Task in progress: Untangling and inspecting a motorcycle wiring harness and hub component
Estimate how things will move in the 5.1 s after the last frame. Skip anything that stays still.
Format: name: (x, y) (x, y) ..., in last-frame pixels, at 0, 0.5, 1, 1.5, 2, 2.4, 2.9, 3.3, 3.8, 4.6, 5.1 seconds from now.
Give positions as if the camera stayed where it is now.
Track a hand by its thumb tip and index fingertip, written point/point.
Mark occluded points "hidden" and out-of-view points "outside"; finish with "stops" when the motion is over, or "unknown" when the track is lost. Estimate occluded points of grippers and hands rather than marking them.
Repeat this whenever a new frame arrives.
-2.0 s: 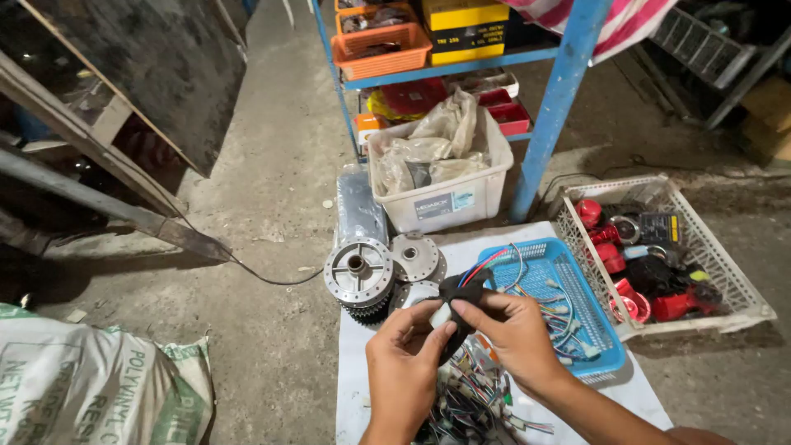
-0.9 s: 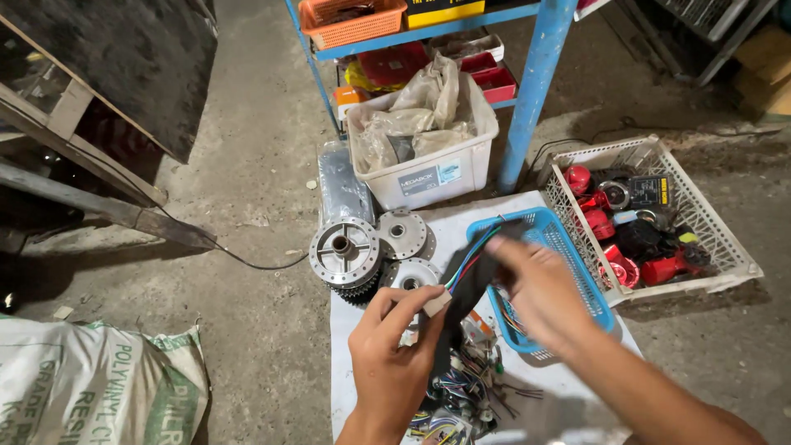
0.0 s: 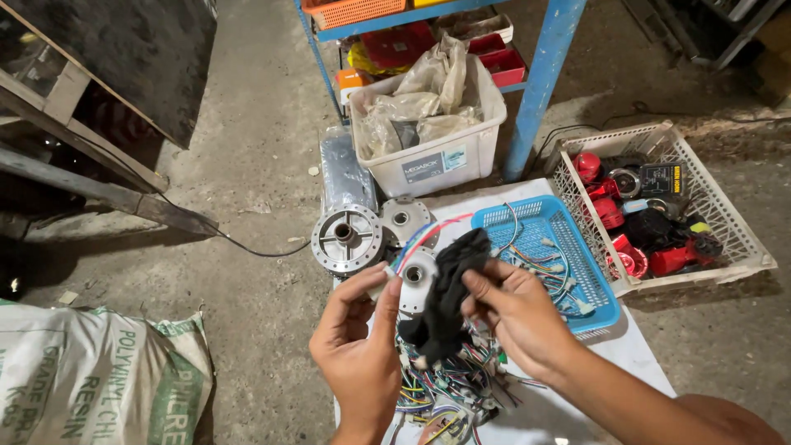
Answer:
black cloth rag: (450, 290) (455, 282) (457, 288) (458, 299) (475, 278) (470, 273) (452, 299) (464, 288) (477, 279) (460, 310) (454, 313)
white connector with red, blue and green wires: (412, 245) (461, 263) (468, 268) (461, 269) (463, 260) (412, 248) (450, 262) (460, 263) (478, 260) (464, 264) (477, 264)
left hand: (397, 290)/(388, 280) (447, 309)/(433, 278) (450, 314)/(440, 287) (442, 315)/(429, 286) (444, 313)/(430, 287) (398, 309)/(398, 304) (431, 310)/(416, 285) (439, 320)/(440, 287) (462, 314)/(464, 294) (446, 340)/(448, 297) (485, 361)/(430, 296)
right hand: (470, 281)/(464, 277) (461, 294)/(449, 284) (465, 294)/(456, 286) (460, 300)/(451, 296) (514, 237)/(505, 238) (488, 278)/(478, 273) (454, 310)/(444, 303) (462, 293)/(453, 288) (504, 247)/(501, 250) (453, 317)/(446, 312) (457, 305)/(452, 291)

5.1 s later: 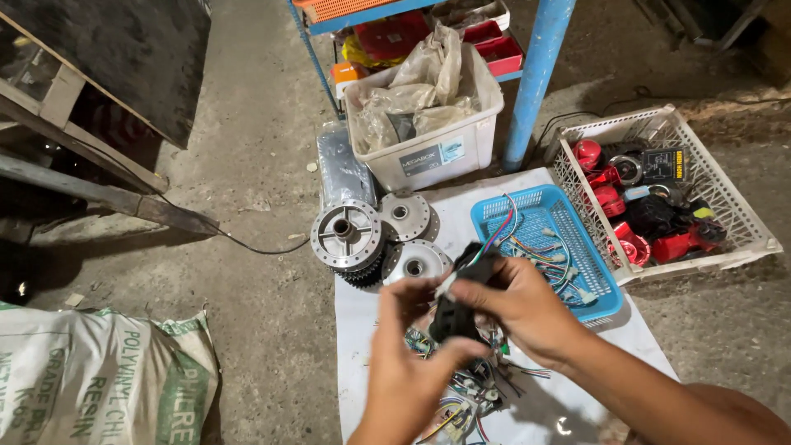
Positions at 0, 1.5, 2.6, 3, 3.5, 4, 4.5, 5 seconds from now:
black cloth rag: (457, 303) (438, 292) (430, 299) (430, 303) (428, 279) (441, 270) (420, 308) (430, 297)
white connector with red, blue and green wires: (480, 253) (473, 257) (437, 257) (418, 260) (405, 265) (384, 269) (395, 264) (448, 244)
left hand: (488, 349)/(432, 285) (441, 319)/(428, 274) (421, 300)/(426, 290) (435, 308)/(424, 286) (423, 302)/(416, 288) (419, 304)/(413, 287) (422, 309)/(416, 299) (442, 318)/(430, 281)
right hand: (460, 294)/(455, 281) (457, 307)/(454, 306) (452, 317)/(444, 291) (468, 297)/(447, 270) (468, 280)/(454, 253) (477, 265)/(471, 252) (452, 310)/(432, 278) (454, 301)/(452, 295)

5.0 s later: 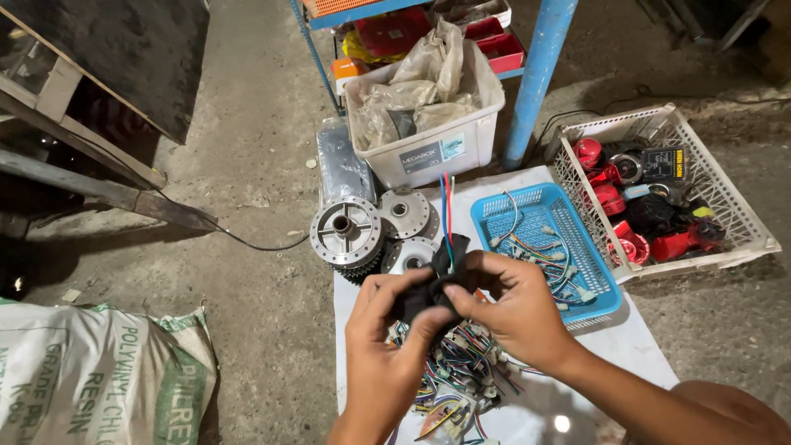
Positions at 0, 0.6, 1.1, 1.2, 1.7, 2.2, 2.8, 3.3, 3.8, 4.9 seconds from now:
black cloth rag: (430, 294) (427, 303) (442, 308) (439, 307) (437, 291) (443, 274) (477, 257) (491, 247) (544, 228) (449, 263)
white connector with red, blue and green wires: (449, 241) (445, 262) (432, 248) (438, 254) (466, 248) (479, 233) (509, 209) (528, 214) (582, 198) hidden
left hand: (443, 315)/(431, 278) (441, 313)/(436, 287) (456, 310)/(446, 286) (449, 307)/(436, 279) (452, 312)/(435, 275) (457, 299)/(435, 270) (488, 268)/(477, 252) (498, 256)/(491, 232) (550, 228)/(546, 214) (421, 233)/(424, 251)
right hand: (454, 298)/(452, 292) (459, 307)/(434, 284) (452, 285)/(447, 305) (451, 292)/(442, 294) (458, 302)/(448, 292) (471, 267)/(459, 255) (512, 251)/(509, 254) (516, 252)/(498, 241) (565, 226)/(562, 209) (476, 229)/(474, 231)

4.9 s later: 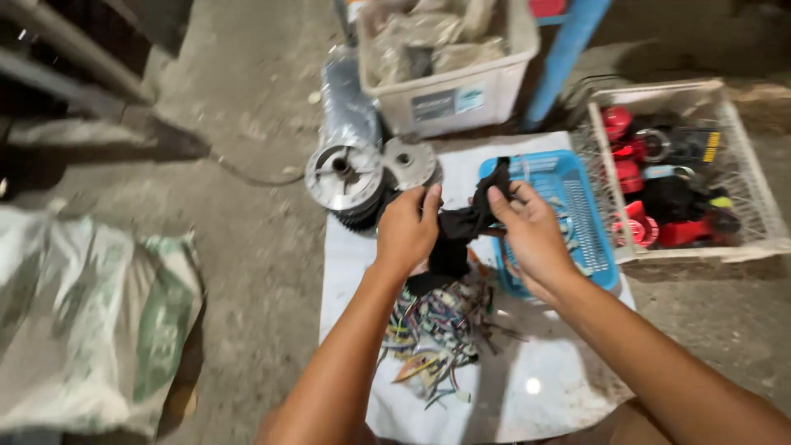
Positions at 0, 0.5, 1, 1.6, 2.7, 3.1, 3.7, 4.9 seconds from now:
black cloth rag: (462, 225) (427, 254) (426, 248) (425, 251) (443, 270) (430, 273) (448, 275) (446, 280)
white connector with yellow, green, red and blue wires: hidden hidden hidden hidden (405, 202) (398, 205) (393, 209) (374, 221)
left hand: (436, 188)/(436, 208) (408, 301)/(401, 302) (402, 313)/(400, 308) (401, 289)/(399, 289) (428, 202)/(431, 199) (431, 219)/(429, 205) (406, 210)/(398, 198) (432, 232)/(412, 235)
right hand: (498, 191)/(495, 193) (441, 238)/(440, 237) (440, 230)/(440, 229) (436, 235)/(437, 237) (437, 253)/(431, 238) (425, 265)/(416, 250) (449, 224)/(445, 196) (428, 272)/(420, 254)

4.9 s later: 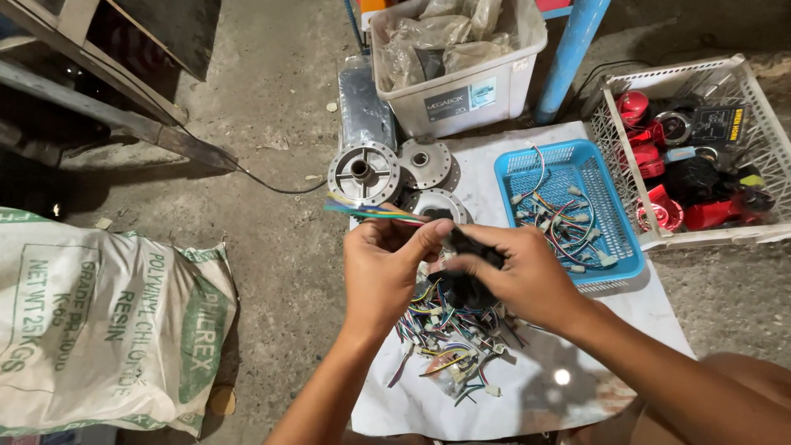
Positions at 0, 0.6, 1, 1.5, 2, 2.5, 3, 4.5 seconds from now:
black cloth rag: (470, 269) (484, 266) (470, 225) (469, 241) (487, 228) (517, 199) (472, 244) (489, 279)
white connector with yellow, green, red and blue wires: (398, 218) (395, 217) (437, 204) (496, 202) (493, 191) (501, 205) (460, 174) (467, 208)
left hand: (454, 225)/(435, 230) (441, 233)/(444, 225) (438, 226)/(446, 198) (458, 238)/(474, 210) (481, 249)/(476, 211) (480, 271)/(484, 231) (453, 243)/(445, 203) (460, 249)/(463, 225)
right hand: (452, 263)/(444, 246) (467, 232)/(470, 260) (476, 235)/(467, 210) (475, 239)/(470, 229) (500, 203)/(494, 198) (545, 165)/(541, 166) (473, 221)/(472, 214) (470, 245)/(471, 233)

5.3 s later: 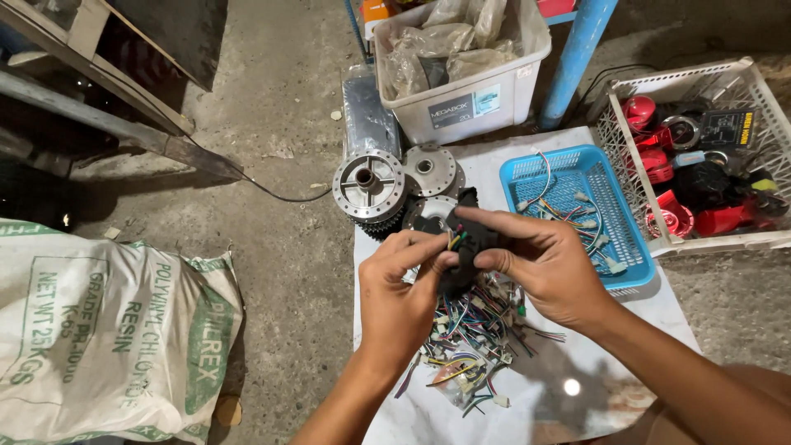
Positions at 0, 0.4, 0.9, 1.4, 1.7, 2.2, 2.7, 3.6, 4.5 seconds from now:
black cloth rag: (462, 247) (467, 274) (465, 276) (466, 275) (472, 272) (481, 271) (477, 273) (476, 269) (470, 286)
white connector with yellow, green, red and blue wires: (456, 239) (470, 256) (463, 262) (458, 266) (465, 275) (470, 285) (468, 283) (467, 279) (461, 265)
left hand: (461, 253)/(458, 238) (446, 268)/(462, 253) (437, 281)/(459, 260) (432, 289)/(454, 258) (440, 293)/(462, 265) (444, 307)/(469, 281) (443, 306)/(462, 285) (440, 306)/(461, 284) (439, 299)/(455, 280)
right hand: (472, 259)/(466, 215) (474, 273)/(467, 252) (471, 281)/(465, 255) (464, 290)/(460, 258) (470, 297)/(469, 263) (473, 312)/(474, 270) (471, 306)/(469, 269) (469, 304)/(469, 268) (463, 289)/(459, 260)

